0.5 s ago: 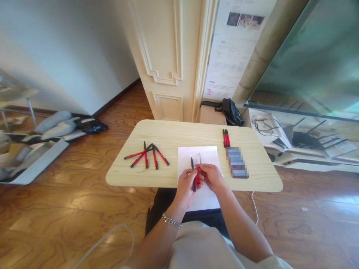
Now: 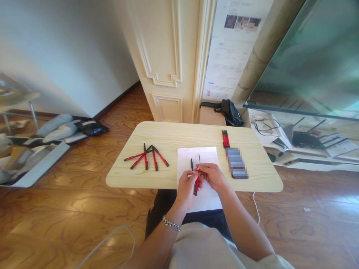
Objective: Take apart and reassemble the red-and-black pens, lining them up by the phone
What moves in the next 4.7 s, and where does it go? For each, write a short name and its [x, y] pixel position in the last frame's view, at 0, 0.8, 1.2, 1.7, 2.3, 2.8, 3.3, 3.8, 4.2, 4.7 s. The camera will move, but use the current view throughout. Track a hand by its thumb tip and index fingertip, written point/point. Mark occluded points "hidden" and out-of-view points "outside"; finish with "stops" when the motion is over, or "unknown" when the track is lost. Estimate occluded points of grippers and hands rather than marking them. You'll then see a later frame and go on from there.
red-and-black pen (red barrel): [196, 184] [199, 185] [203, 180] [210, 162] [208, 162] [208, 162] [207, 160] [198, 166] [193, 168] [192, 168]
tiny white pen part: [199, 169] [205, 159] [204, 162] [204, 162] [204, 162] [204, 162] [204, 161] [204, 160] [203, 159] [204, 157]
left hand: [198, 171]/[196, 175] [198, 171]/[199, 171] [200, 169]/[199, 168] [197, 169]/[196, 167] [186, 171]/[186, 169] [188, 173]/[189, 172] [183, 171]/[182, 168] [198, 167]/[199, 162] [195, 168]/[194, 166] [196, 169]/[195, 167]
right hand: [200, 166]/[196, 167] [206, 157]/[204, 159] [203, 175]/[202, 173] [210, 161]/[210, 159] [214, 160]/[212, 162] [215, 167]/[213, 164] [205, 155]/[208, 158] [200, 160]/[198, 162] [205, 159]/[204, 158] [206, 157]/[204, 156]

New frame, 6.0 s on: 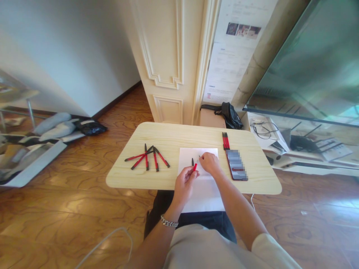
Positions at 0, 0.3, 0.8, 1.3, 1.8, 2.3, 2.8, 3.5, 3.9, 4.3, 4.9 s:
black pen grip section: [192, 162] [192, 162] [192, 162] [192, 162] [192, 162] [192, 162] [192, 162] [192, 162] [193, 162] [198, 161] [204, 150]
small pen spring: hidden hidden hidden hidden hidden [198, 161] [204, 149] [200, 157] hidden hidden hidden
right hand: [201, 158]/[202, 161] [205, 152]/[204, 152] [205, 155]/[204, 153] [203, 162]/[202, 163] [200, 165]/[200, 166] [199, 160]/[199, 163] [207, 150]/[204, 149] [201, 157]/[200, 157] [194, 160]/[196, 162] [198, 156]/[198, 159] [207, 146]/[204, 145]

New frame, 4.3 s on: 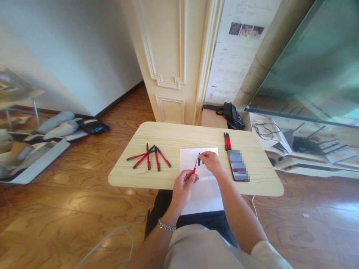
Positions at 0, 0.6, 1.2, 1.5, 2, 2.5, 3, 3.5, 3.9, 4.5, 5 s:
red-and-black pen (red barrel): [192, 174] [195, 175] [196, 175] [196, 175] [198, 177] [199, 174] [201, 176] [200, 178] stops
black pen grip section: [199, 161] [205, 150] [206, 151] [205, 154] [201, 163] [203, 162] [203, 163] [202, 164] stops
left hand: [195, 175]/[195, 173] [198, 177]/[198, 174] [199, 177]/[199, 175] [199, 177]/[199, 175] [199, 176]/[200, 174] [202, 177]/[200, 175] [202, 175]/[203, 174] [202, 176]/[202, 175] stops
right hand: [199, 156]/[199, 159] [208, 147]/[206, 145] [210, 148]/[207, 146] [208, 151]/[205, 149] [203, 160]/[200, 159] [201, 163]/[201, 163] [207, 160]/[200, 160] [205, 161]/[201, 160] [205, 161]/[199, 161] [202, 163]/[199, 165] [205, 161]/[199, 162]

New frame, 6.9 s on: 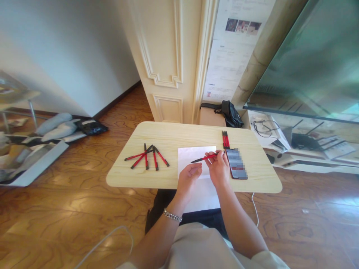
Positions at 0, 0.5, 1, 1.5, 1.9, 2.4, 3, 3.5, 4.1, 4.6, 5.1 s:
red-and-black pen (red barrel): [205, 158] [213, 162] [214, 160] [209, 148] [206, 148] [203, 149] [205, 147] [214, 151] [220, 156] [214, 159] [198, 168]
left hand: [202, 169]/[201, 165] [193, 171]/[191, 168] [190, 167]/[190, 163] [191, 160]/[193, 155] [191, 160]/[192, 153] [191, 160]/[192, 153] [191, 160]/[192, 153] [191, 160]/[193, 154] [191, 160]/[193, 155] [191, 159]/[192, 157] [199, 164]/[200, 161]
right hand: [221, 152]/[216, 153] [226, 147]/[219, 154] [227, 145]/[220, 151] [223, 139]/[212, 146] [201, 146]/[200, 148] [196, 149]/[195, 150] [197, 147]/[197, 149] [220, 142]/[212, 145] [233, 145]/[221, 147] [225, 152]/[226, 153] [206, 169]/[206, 168]

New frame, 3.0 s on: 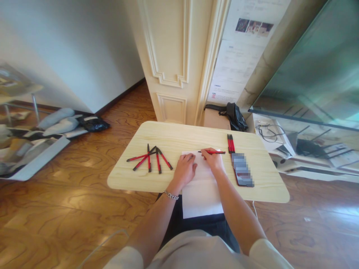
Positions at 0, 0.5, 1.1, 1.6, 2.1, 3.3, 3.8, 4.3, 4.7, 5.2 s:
red-and-black pen (red barrel): [212, 152] [221, 156] [227, 160] [220, 163] [204, 170] [235, 144] stops
left hand: [196, 164]/[198, 157] [196, 164]/[198, 157] [197, 164]/[198, 158] [196, 163]/[197, 160] [206, 170]/[206, 166] [193, 169]/[192, 165] [194, 169]/[193, 165] [195, 170]/[196, 166] [177, 166]/[179, 164] [143, 159]/[143, 156]
right hand: [203, 151]/[203, 153] [228, 147]/[219, 149] [241, 151]/[228, 152] [234, 158]/[234, 159] [213, 175]/[212, 174] [237, 145]/[237, 145] [235, 146]/[236, 147] [235, 145]/[237, 148] [213, 162]/[211, 161] [207, 168]/[206, 167]

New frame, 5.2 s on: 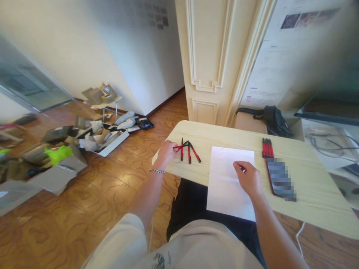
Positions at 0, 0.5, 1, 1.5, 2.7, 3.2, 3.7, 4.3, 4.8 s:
red-and-black pen: [174, 147] [184, 142] [235, 172] [236, 169] [236, 170] [234, 167] [234, 166] [234, 176] [233, 176]
left hand: [178, 148]/[178, 146] [186, 145]/[186, 145] [239, 171]/[238, 175] [221, 171]/[222, 169] [227, 167]/[228, 166] [234, 164]/[235, 164] [238, 168]/[235, 170] [238, 169]/[237, 176] [236, 170]/[238, 176]
right hand: [235, 164]/[234, 164] [237, 164]/[235, 164] [236, 166]/[233, 167] [235, 164]/[235, 168] [233, 160]/[236, 162] [237, 156]/[232, 156] [238, 155]/[232, 157] [241, 157]/[233, 157] [238, 158]/[232, 160]

